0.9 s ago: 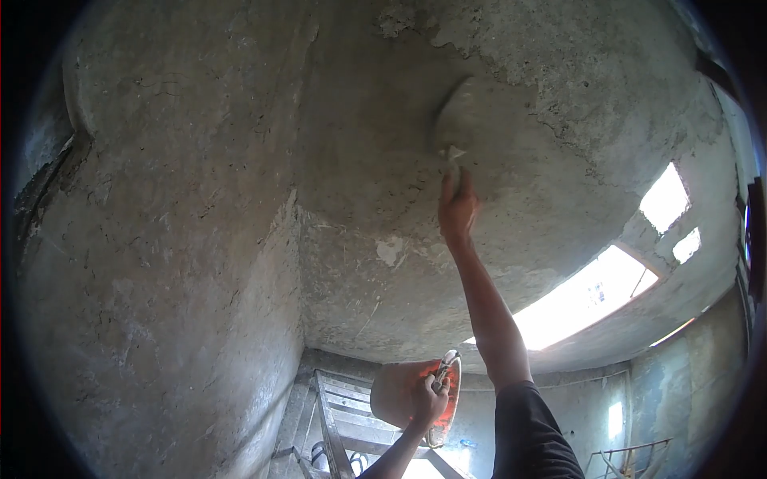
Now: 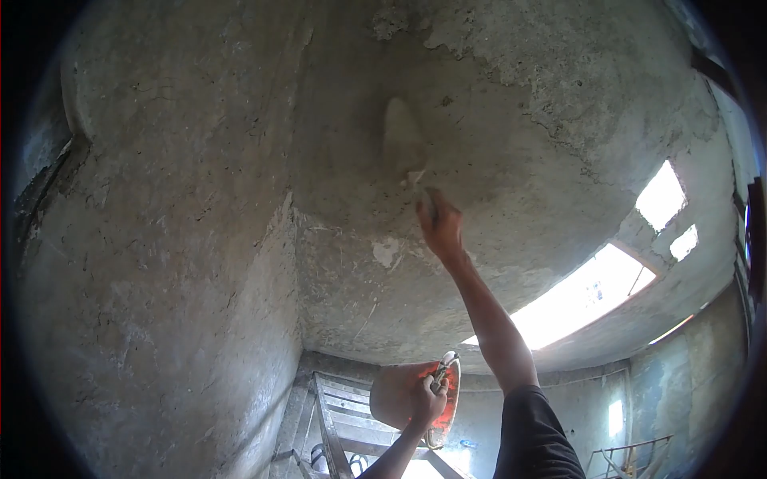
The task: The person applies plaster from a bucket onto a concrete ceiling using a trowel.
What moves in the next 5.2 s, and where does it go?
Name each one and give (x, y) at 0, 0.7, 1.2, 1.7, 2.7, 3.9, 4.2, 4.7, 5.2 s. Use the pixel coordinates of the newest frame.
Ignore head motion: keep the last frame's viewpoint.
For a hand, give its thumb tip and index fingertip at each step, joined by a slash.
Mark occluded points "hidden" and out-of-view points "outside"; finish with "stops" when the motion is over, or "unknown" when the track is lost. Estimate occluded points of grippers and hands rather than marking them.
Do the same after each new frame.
pointed plastering trowel: (405, 146) (389, 164) (440, 143) (435, 122) (414, 136) (518, 93) (481, 114) (457, 131) (527, 80)
right hand: (419, 201)/(428, 188) (408, 218)/(413, 204) (437, 198)/(449, 183) (431, 172)/(441, 163) (426, 191)/(436, 174) (522, 150)/(533, 131) (493, 161)/(498, 142) (487, 173)/(494, 161) (538, 131)/(549, 119)

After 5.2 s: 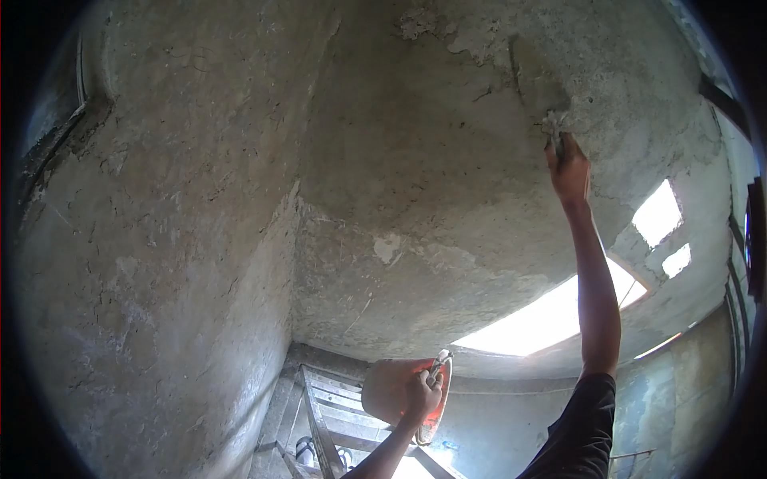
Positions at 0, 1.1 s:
pointed plastering trowel: (543, 92) (484, 138)
right hand: (549, 142)/(559, 132) (498, 192)/(507, 179)

